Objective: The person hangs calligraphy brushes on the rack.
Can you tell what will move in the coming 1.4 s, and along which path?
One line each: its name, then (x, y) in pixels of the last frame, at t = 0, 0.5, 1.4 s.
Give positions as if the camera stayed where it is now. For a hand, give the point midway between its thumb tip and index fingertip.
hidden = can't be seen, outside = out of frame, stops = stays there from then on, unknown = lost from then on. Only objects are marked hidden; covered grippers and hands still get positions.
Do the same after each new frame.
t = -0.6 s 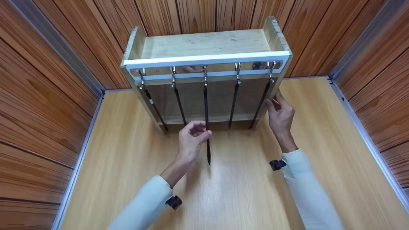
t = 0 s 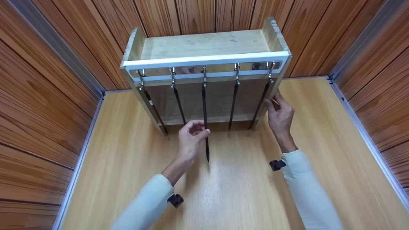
dark calligraphy brush: (206, 123) (207, 120) (206, 109)
left hand: (211, 128) (212, 127) (201, 129)

